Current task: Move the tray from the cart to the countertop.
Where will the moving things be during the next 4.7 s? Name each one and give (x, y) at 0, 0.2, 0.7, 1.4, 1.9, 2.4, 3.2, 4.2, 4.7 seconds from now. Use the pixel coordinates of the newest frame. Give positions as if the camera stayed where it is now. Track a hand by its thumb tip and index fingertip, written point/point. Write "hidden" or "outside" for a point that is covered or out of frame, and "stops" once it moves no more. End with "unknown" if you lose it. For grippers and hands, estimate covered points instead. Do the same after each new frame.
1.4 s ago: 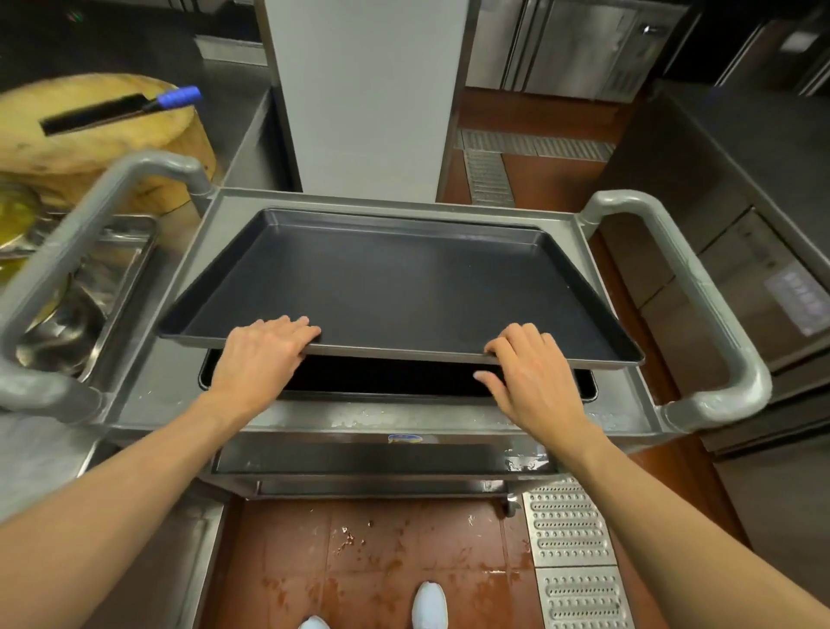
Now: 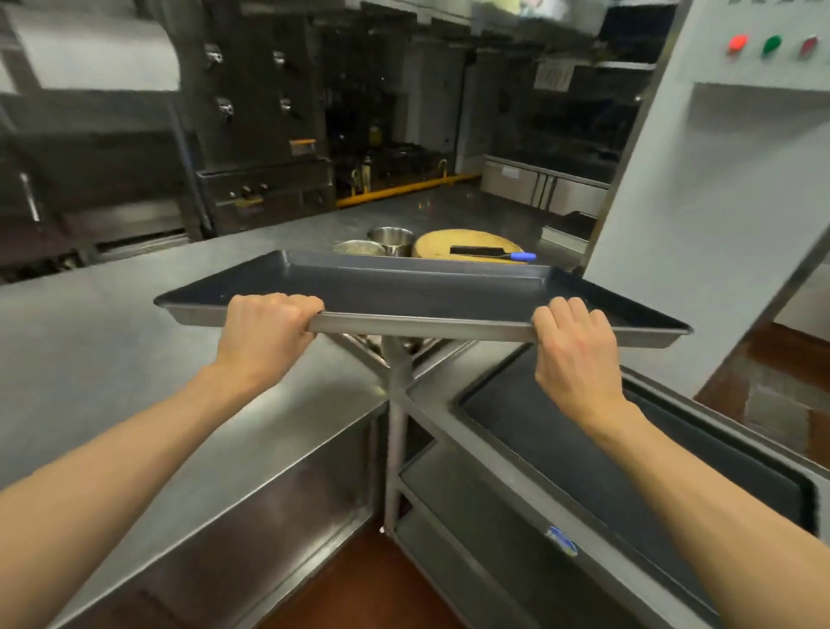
black baking tray: (418, 291) (298, 307) outside outside (13, 435) (68, 467) (90, 508) stops
left hand: (300, 325)/(307, 324) (154, 364)/(159, 363) outside outside outside outside (30, 421)/(45, 414) (593, 343)/(601, 345) (578, 404)/(578, 409)
right hand: (557, 336)/(549, 331) (457, 328)/(444, 328) (169, 388)/(134, 391) (169, 395)/(139, 394) (191, 400)/(163, 403) (240, 483)/(214, 479) (168, 377)/(168, 383) outside/(795, 420) (780, 505)/(762, 501)

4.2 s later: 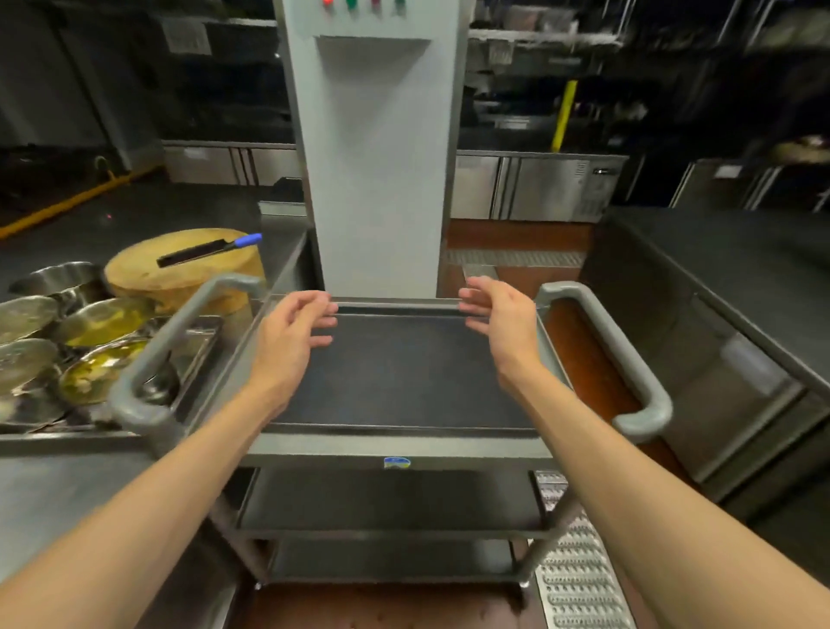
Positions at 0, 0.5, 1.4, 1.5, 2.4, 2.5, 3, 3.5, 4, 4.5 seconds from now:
black baking tray: (402, 368) (402, 368) (395, 362) (395, 360) (380, 342) (373, 342) (272, 351) outside hidden outside
left hand: (321, 298)/(331, 297) (349, 352)/(352, 356) (328, 436)/(335, 421) (324, 434)/(332, 411) (293, 396)/(312, 373) (286, 394)/(303, 371) (165, 450)/(175, 420) outside unknown
right hand: (482, 281)/(464, 286) (489, 341)/(481, 345) (480, 430)/(469, 421) (486, 434)/(474, 423) (482, 389)/(470, 379) (480, 385)/(467, 375) (425, 357)/(403, 350) (160, 477)/(105, 488) outside outside

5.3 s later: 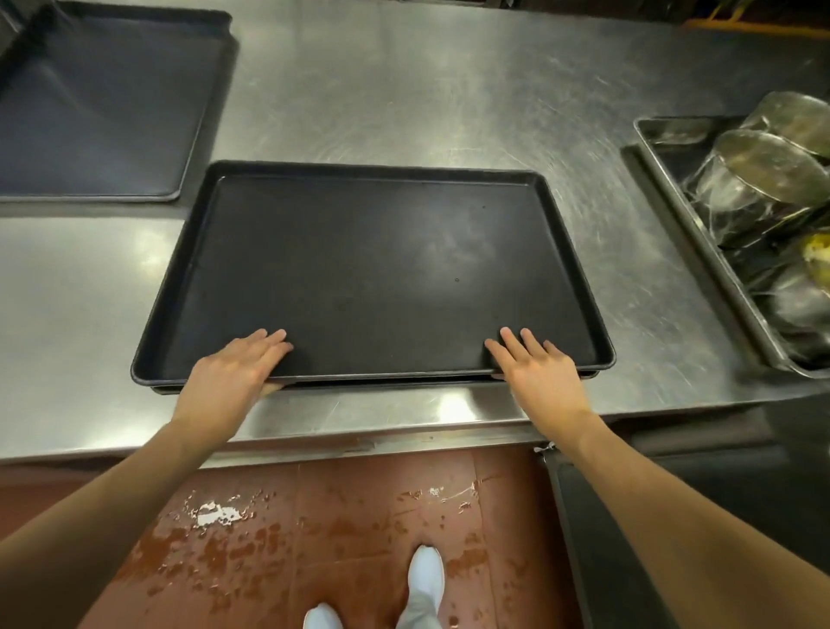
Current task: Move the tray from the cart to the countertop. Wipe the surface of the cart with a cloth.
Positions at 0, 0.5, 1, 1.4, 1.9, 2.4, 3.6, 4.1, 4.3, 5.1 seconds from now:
black baking tray: (375, 268) (375, 273) (385, 320) (385, 320) (385, 320) hidden hidden hidden hidden hidden
left hand: (260, 394)/(278, 351) (295, 387)/(284, 360) (353, 277)/(377, 291) (538, 233)/(578, 269) unknown
right hand: (539, 410)/(509, 357) (491, 380)/(491, 348) (535, 282)/(509, 305) outside unknown

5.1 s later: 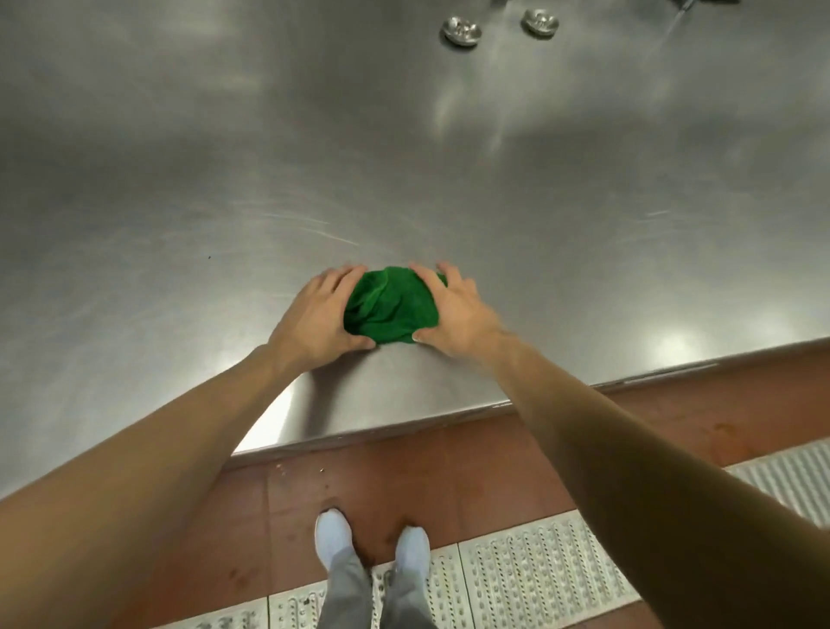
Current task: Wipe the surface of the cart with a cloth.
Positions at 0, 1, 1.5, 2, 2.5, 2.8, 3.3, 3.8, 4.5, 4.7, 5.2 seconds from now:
green cloth: (392, 305) (370, 319) (79, 522) hidden hidden hidden hidden hidden hidden hidden hidden
left hand: (375, 344)/(362, 266) (350, 348)/(325, 317) (81, 615)/outside unknown
right hand: (416, 336)/(416, 266) (391, 343)/(370, 300) (149, 546)/(55, 503) unknown

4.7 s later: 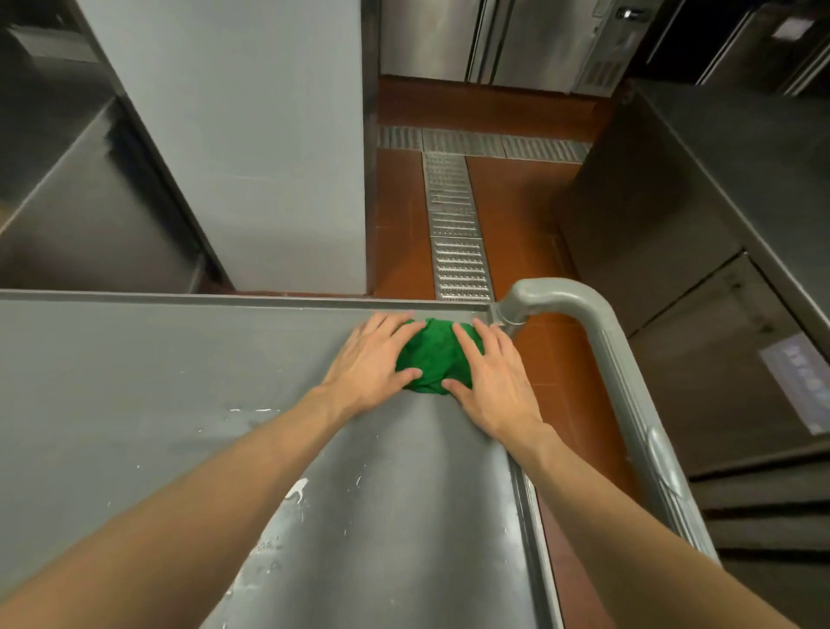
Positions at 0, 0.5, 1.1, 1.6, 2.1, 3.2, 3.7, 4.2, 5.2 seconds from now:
green cloth: (437, 355) (358, 354) outside outside (109, 375) (384, 441) (156, 415) outside (152, 443)
left hand: (420, 370)/(421, 316) (316, 363)/(333, 330) outside outside (58, 390)/(84, 343) (342, 416)/(378, 402) (109, 403)/(156, 381) outside (110, 402)/(160, 387)
right hand: (445, 378)/(460, 322) (379, 369)/(384, 322) outside outside (129, 390)/(139, 336) (370, 463)/(418, 428) (112, 455)/(180, 413) outside (108, 478)/(164, 416)

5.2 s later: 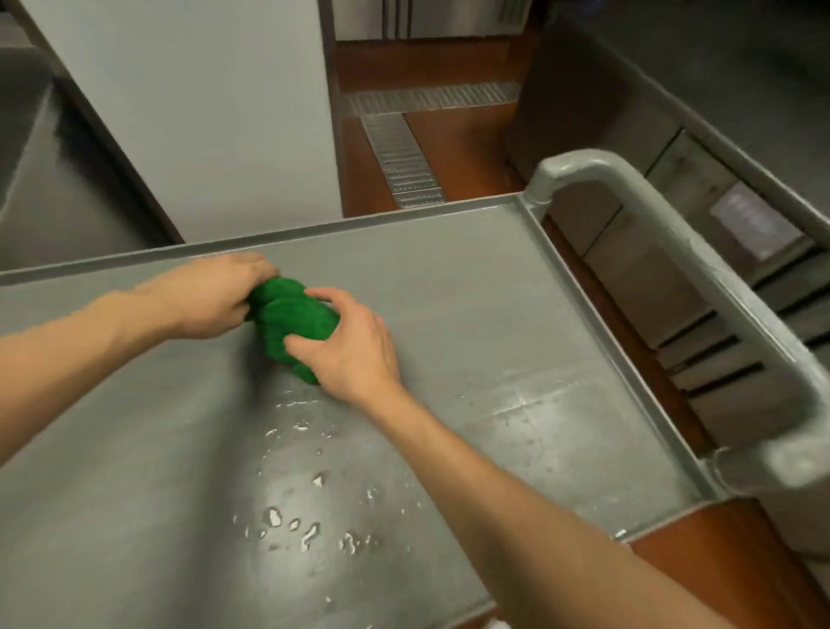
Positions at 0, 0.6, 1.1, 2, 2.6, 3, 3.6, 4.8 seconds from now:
green cloth: (293, 326) (535, 342) (346, 374) outside (57, 522) (527, 366) (570, 389) outside
left hand: (238, 304)/(273, 288) (498, 325)/(536, 300) (296, 354)/(348, 339) outside outside/(38, 459) (478, 357)/(490, 330) (562, 402)/(563, 360) outside
right hand: (284, 342)/(305, 292) (532, 363)/(561, 316) (324, 419)/(365, 361) outside (32, 577)/(69, 496) (556, 398)/(547, 342) (567, 417)/(594, 368) outside

